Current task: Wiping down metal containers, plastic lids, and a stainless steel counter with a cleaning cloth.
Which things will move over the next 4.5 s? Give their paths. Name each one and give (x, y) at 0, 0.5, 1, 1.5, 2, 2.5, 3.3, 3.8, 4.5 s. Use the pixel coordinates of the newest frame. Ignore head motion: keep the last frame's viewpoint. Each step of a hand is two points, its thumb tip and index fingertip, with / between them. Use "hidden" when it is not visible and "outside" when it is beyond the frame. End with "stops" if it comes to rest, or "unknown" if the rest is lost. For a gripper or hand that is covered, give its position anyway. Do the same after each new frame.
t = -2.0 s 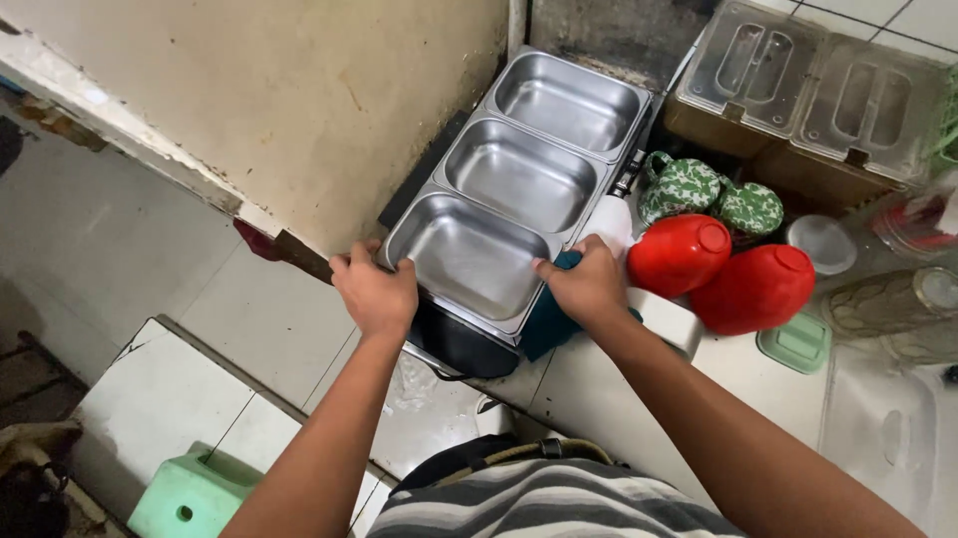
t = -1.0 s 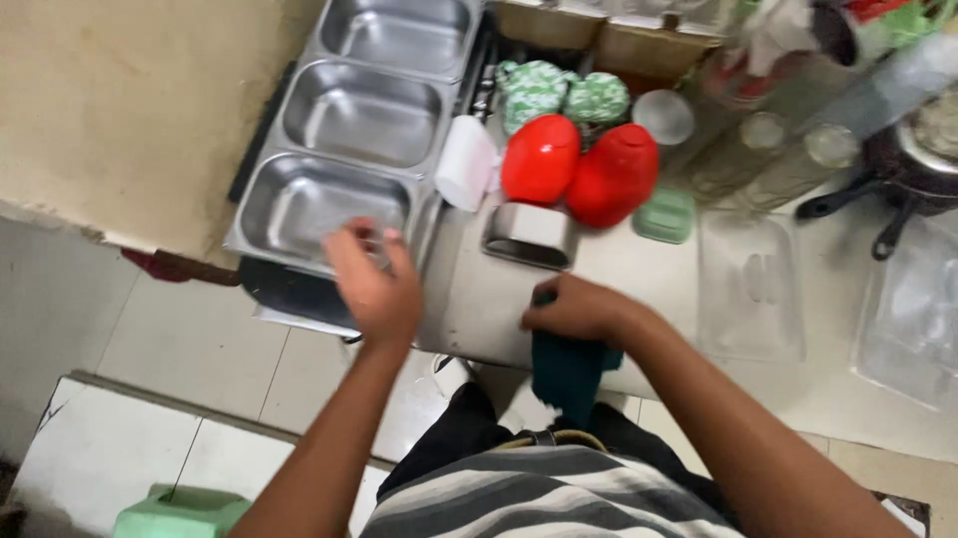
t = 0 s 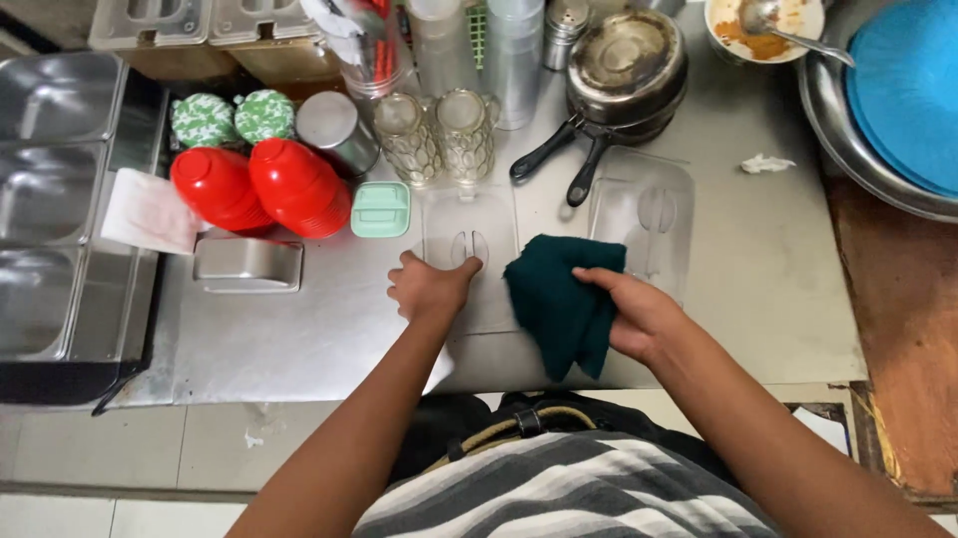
teal cleaning cloth: (564, 299) (563, 274) (469, 217) (401, 285) (396, 311) (452, 286) (442, 201) (371, 259) (395, 240)
clear plastic pan lid: (470, 254) (456, 267) (396, 264) (350, 256) (362, 264) (414, 261) (392, 275) (407, 289) (435, 311)
left hand: (479, 263)/(412, 260) (442, 261)/(417, 263) (362, 260)/(404, 230) (280, 230)/(366, 212) (297, 234)/(381, 225) (400, 222)/(416, 255) (319, 257)/(354, 267) (321, 247)/(397, 225) (356, 250)/(426, 243)
right hand: (576, 270)/(561, 267) (579, 239)/(562, 239) (480, 241)/(468, 220) (406, 327)/(367, 270) (416, 326)/(399, 324) (433, 255)/(416, 259) (439, 209)/(451, 221) (345, 268)/(331, 217) (395, 247)/(418, 205)

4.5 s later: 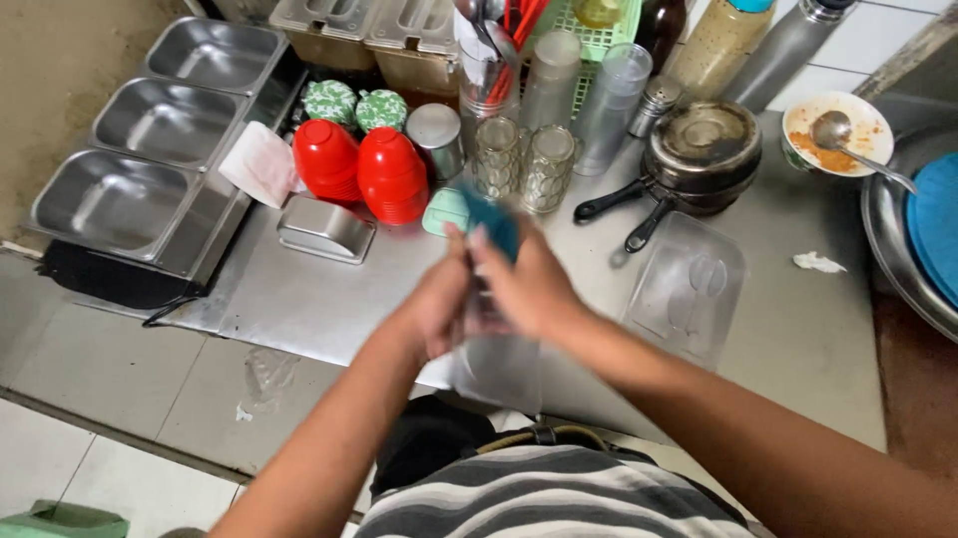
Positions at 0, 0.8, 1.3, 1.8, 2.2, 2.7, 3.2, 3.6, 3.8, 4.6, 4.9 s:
teal cleaning cloth: (489, 224) (484, 243) (478, 245) (478, 253) (471, 267) (480, 303) (486, 220) (543, 273) (524, 314) (497, 242) (474, 243)
clear plastic pan lid: (491, 306) (476, 293) (480, 279) (461, 284) (465, 278) (455, 241) (472, 262) (450, 259) (451, 268) (444, 252) (466, 279)
left hand: (450, 229)/(501, 247) (449, 225)/(488, 235) (424, 216)/(479, 217) (411, 227)/(468, 224) (418, 224)/(471, 218) (391, 220)/(437, 200) (414, 209)/(456, 188) (374, 213)/(429, 192) (392, 213)/(431, 195) (388, 203)/(442, 194) (415, 211)/(475, 213)
right hand: (491, 226)/(514, 206) (480, 259)/(499, 242) (478, 263)/(479, 225) (466, 263)/(482, 223) (475, 248)/(480, 230) (448, 345)/(431, 276) (479, 247)/(499, 238) (511, 231)/(512, 232) (496, 270)/(490, 263) (493, 274)/(502, 235) (450, 282)/(432, 234)

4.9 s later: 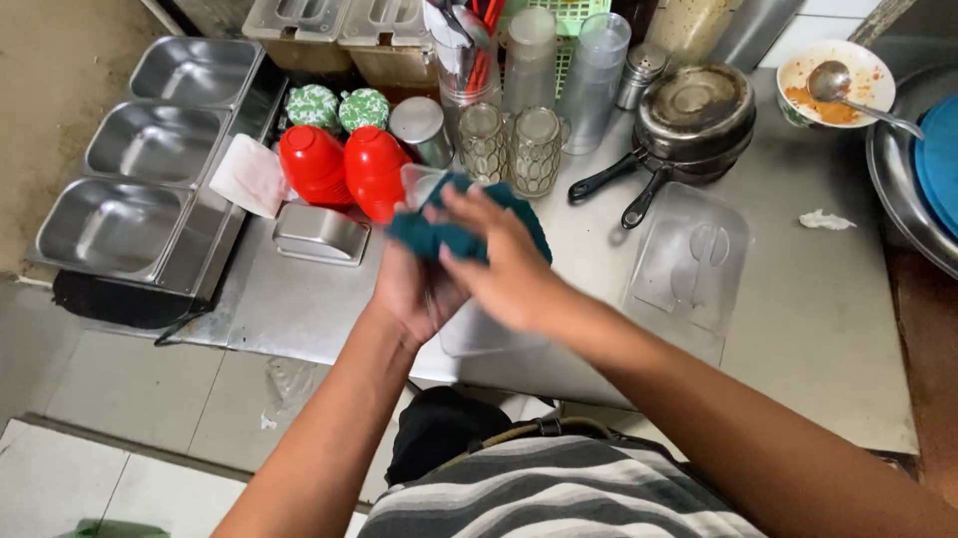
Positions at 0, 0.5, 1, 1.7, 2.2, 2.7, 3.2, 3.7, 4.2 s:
teal cleaning cloth: (464, 229) (493, 251) (567, 322) (191, 199) (222, 152) (243, 164) (175, 153) (307, 223) (570, 321)
clear plastic pan lid: (464, 266) (406, 243) (347, 224) (125, 110) (188, 94) (211, 104) (216, 77) stops
left hand: (403, 202)/(465, 197) (334, 214)/(390, 190) (256, 243)/(299, 219) (75, 152)/(86, 142) (128, 114)/(128, 113) (152, 113)/(154, 111) (91, 79)/(92, 85) (253, 142)/(301, 170) (542, 278)/(535, 283)
right hand: (444, 270)/(421, 223) (468, 290)/(452, 242) (514, 243)/(499, 276) (178, 130)/(189, 139) (213, 103)/(229, 103) (230, 114)/(254, 115) (173, 97)/(191, 109) (292, 158)/(310, 177) (563, 299)/(569, 307)

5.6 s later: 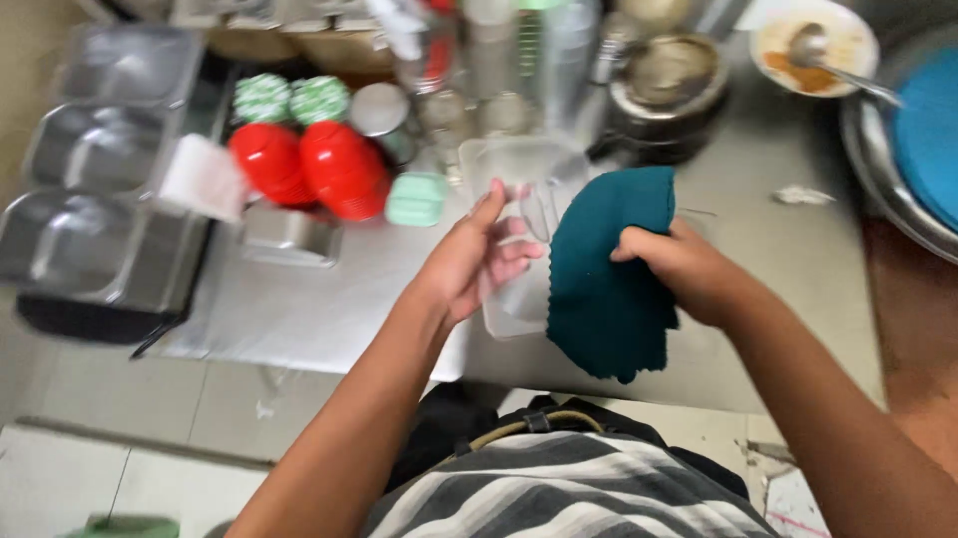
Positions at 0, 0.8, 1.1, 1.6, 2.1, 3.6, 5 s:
teal cleaning cloth: (611, 276) (196, 273) (233, 212) (166, 296) (151, 303) (200, 230) (216, 206)
clear plastic pan lid: (524, 232) (297, 332) (310, 328) (270, 324) (258, 321) (280, 344) (263, 316)
left hand: (491, 183)/(515, 201) (211, 261)/(285, 251) (198, 260)/(277, 255) (176, 257)/(256, 256) (154, 256)/(236, 242) (163, 263)/(240, 261) (157, 260)/(235, 247)
right hand: (627, 237)/(610, 236) (212, 325)/(192, 272) (215, 249)/(250, 247) (171, 301)/(197, 287) (152, 302)/(172, 280) (181, 269)/(225, 261) (197, 243)/(241, 244)

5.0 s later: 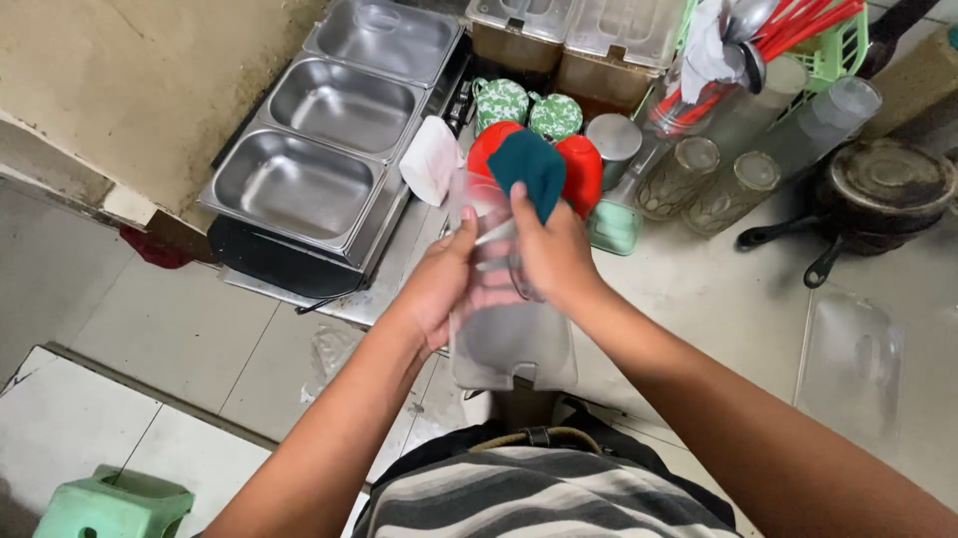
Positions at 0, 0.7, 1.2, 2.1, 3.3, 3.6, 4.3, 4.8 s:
teal cleaning cloth: (528, 172) (549, 211) (561, 244) (541, 217) (633, 246) (669, 199) (536, 270) (544, 242)
clear plastic pan lid: (506, 284) (470, 253) (477, 242) (557, 268) (567, 264) (642, 300) (572, 307) (588, 337)
left hand: (465, 205)/(511, 214) (425, 200)/(462, 191) (431, 187)/(466, 176) (486, 194)/(548, 195) (553, 213)/(495, 233) (592, 241)/(580, 229) (487, 261)/(544, 246) (509, 256)/(589, 231)
right hand: (511, 200)/(517, 212) (538, 193)/(528, 221) (537, 229)/(531, 234) (538, 261)/(537, 200) (624, 241)/(612, 218) (644, 212)/(613, 216) (544, 312)/(545, 291) (530, 261)/(569, 224)

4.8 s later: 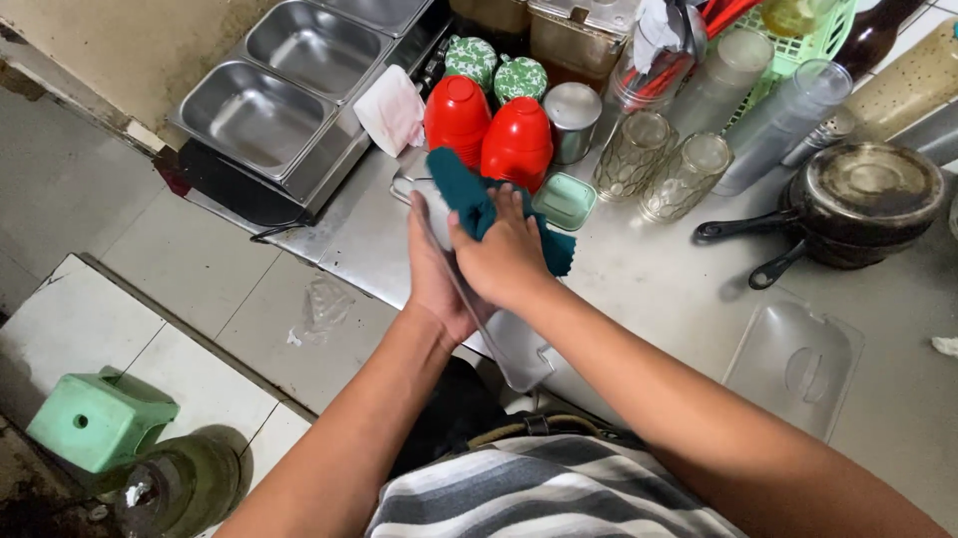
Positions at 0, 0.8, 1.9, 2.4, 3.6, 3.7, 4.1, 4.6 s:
teal cleaning cloth: (476, 202) (466, 237) (451, 262) (467, 282) (458, 279) (485, 266) (476, 276) (509, 230)
clear plastic pan lid: (482, 291) (434, 245) (445, 257) (440, 238) (439, 204) (417, 182) (463, 225) (490, 289)
left hand: (407, 197)/(502, 189) (368, 170)/(446, 175) (399, 209)/(461, 208) (368, 190)/(449, 188) (376, 149)/(437, 150) (353, 134)/(429, 128) (413, 166)/(483, 174) (448, 205)/(515, 207)
right hand: (457, 217)/(507, 189) (459, 249)/(456, 241) (443, 280)/(432, 279) (472, 314)/(486, 293) (456, 307)/(475, 316) (482, 302)/(483, 275) (501, 311)/(482, 281) (479, 234)/(483, 216)

